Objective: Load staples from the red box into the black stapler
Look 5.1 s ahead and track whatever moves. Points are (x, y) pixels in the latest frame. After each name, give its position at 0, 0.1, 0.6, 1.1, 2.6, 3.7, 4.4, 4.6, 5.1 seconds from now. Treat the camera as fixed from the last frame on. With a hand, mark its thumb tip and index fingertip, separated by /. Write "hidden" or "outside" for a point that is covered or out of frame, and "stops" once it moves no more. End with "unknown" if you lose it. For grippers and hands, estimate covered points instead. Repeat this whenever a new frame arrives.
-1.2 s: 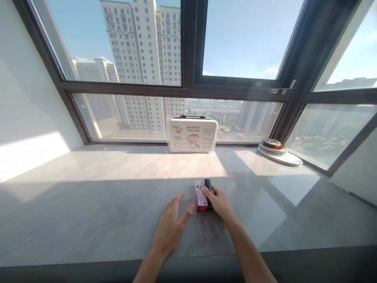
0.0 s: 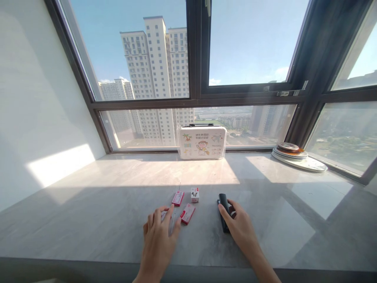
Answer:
black stapler: (224, 212) (224, 214) (218, 207) (211, 207) (215, 208) (215, 209) (200, 207) (206, 206) (214, 207)
red staple box: (188, 213) (188, 213) (207, 225) (204, 226) (204, 226) (204, 226) (205, 228) (201, 228) (163, 224)
left hand: (177, 219)/(175, 206) (190, 216)/(190, 204) (213, 237)/(211, 216) (201, 236)/(202, 219) (197, 235)/(199, 223) (198, 219)/(201, 216) (209, 230)/(208, 222) (205, 232)/(201, 229) (170, 222)/(168, 216)
right hand: (223, 204)/(225, 202) (222, 207)/(226, 205) (221, 207)/(216, 201) (223, 187)/(217, 189) (198, 211)/(197, 212) (240, 204)/(238, 197) (196, 211)/(200, 204) (203, 207)/(208, 203) (208, 206)/(214, 203)

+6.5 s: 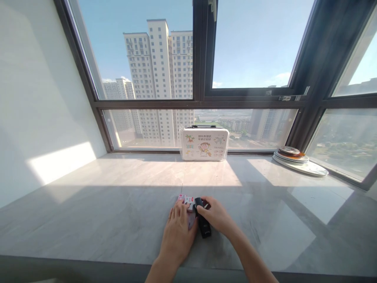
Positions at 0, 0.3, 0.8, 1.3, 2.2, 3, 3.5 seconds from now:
black stapler: (203, 218) (195, 212) (203, 216) (203, 217) (207, 222) (171, 212) (172, 211)
red staple box: (181, 200) (176, 199) (174, 201) (174, 201) (177, 200) (159, 198) (160, 197)
small white printed box: (189, 203) (185, 203) (183, 203) (183, 203) (185, 202) (166, 199) (167, 198)
left hand: (196, 218)/(191, 207) (192, 217)/(187, 206) (189, 217)/(185, 208) (187, 215)/(185, 208) (188, 214)/(188, 207) (163, 208)/(167, 203) (164, 208)/(169, 198)
right hand: (199, 208)/(197, 204) (195, 202)/(195, 209) (191, 199)/(191, 207) (190, 200)/(189, 208) (202, 204)/(206, 210) (173, 200)/(176, 202) (178, 200)/(179, 203)

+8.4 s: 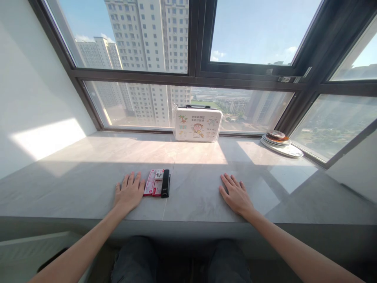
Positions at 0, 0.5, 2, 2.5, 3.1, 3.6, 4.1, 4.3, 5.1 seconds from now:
black stapler: (166, 183) (166, 183) (166, 183) (166, 183) (166, 183) (164, 182) (185, 189) (195, 193) (204, 181)
left hand: (143, 182)/(140, 174) (143, 182)/(141, 173) (144, 182)/(142, 174) (143, 182)/(141, 173) (173, 192)/(158, 170) (168, 189)/(161, 172) (191, 197)/(185, 194) (200, 199)/(196, 188) (186, 196)/(182, 182)

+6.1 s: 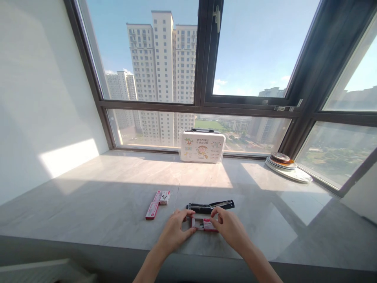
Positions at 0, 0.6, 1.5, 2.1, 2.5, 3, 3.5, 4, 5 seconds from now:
black stapler: (210, 208) (210, 208) (209, 209) (207, 209) (208, 209) (204, 212) (209, 211) (217, 218) (205, 219)
red staple box: (205, 224) (204, 224) (203, 226) (203, 226) (203, 226) (203, 226) (203, 226) (192, 223) (197, 233)
red staple box: (152, 210) (152, 210) (152, 210) (152, 210) (152, 210) (152, 210) (152, 210) (152, 210) (178, 225)
strip of silver staples: hidden (204, 222) (199, 211) (194, 209) (194, 211) hidden hidden hidden hidden
left hand: (193, 229)/(195, 213) (192, 230)/(194, 213) (194, 218)/(192, 212) (193, 217)/(191, 213) (193, 218)/(191, 213) (194, 218)/(193, 213) (190, 224)/(199, 213) (193, 235)/(197, 214) (174, 233)/(178, 219)
right hand: (212, 220)/(213, 220) (210, 219)/(210, 221) (200, 214)/(197, 212) (195, 210)/(193, 210) (198, 211)/(200, 214) (208, 207)/(210, 205) (205, 212)/(211, 209) (217, 215)/(212, 214) (208, 222)/(206, 218)

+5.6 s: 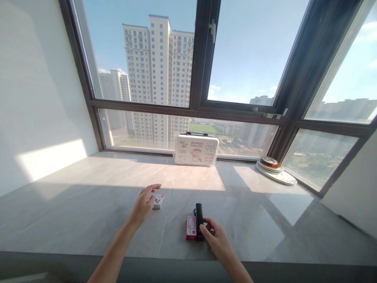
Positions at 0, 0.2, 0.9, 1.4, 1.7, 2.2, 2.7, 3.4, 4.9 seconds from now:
black stapler: (199, 221) (199, 223) (199, 221) (200, 220) (200, 221) (200, 222) (204, 220) (252, 212) (253, 215)
red staple box: (191, 237) (191, 237) (191, 237) (191, 237) (191, 237) (191, 237) (198, 239) (248, 225) (247, 229)
red staple box: (191, 226) (191, 226) (191, 226) (191, 226) (191, 226) (191, 226) (198, 236) (248, 222) (248, 225)
red staple box: (151, 200) (149, 203) (192, 224) (192, 224) (192, 224) (192, 224) (196, 225) (246, 216) (248, 220)
small white printed box: (158, 201) (158, 201) (158, 201) (158, 200) (178, 209) (185, 211) (194, 210) (239, 205) (239, 207)
left hand: (158, 198)/(163, 189) (148, 207)/(151, 196) (195, 239)/(194, 213) (159, 195)/(158, 203) (178, 204)/(172, 214) (186, 206)/(181, 218) (196, 207)/(190, 225) (242, 203)/(238, 217) (179, 208)/(181, 198)
right hand: (201, 225)/(200, 222) (202, 225)/(201, 220) (201, 226)/(199, 223) (199, 238)/(206, 219) (196, 244)/(199, 221) (196, 244)/(195, 228) (202, 242)/(199, 227) (253, 231)/(246, 221) (209, 213)/(215, 226)

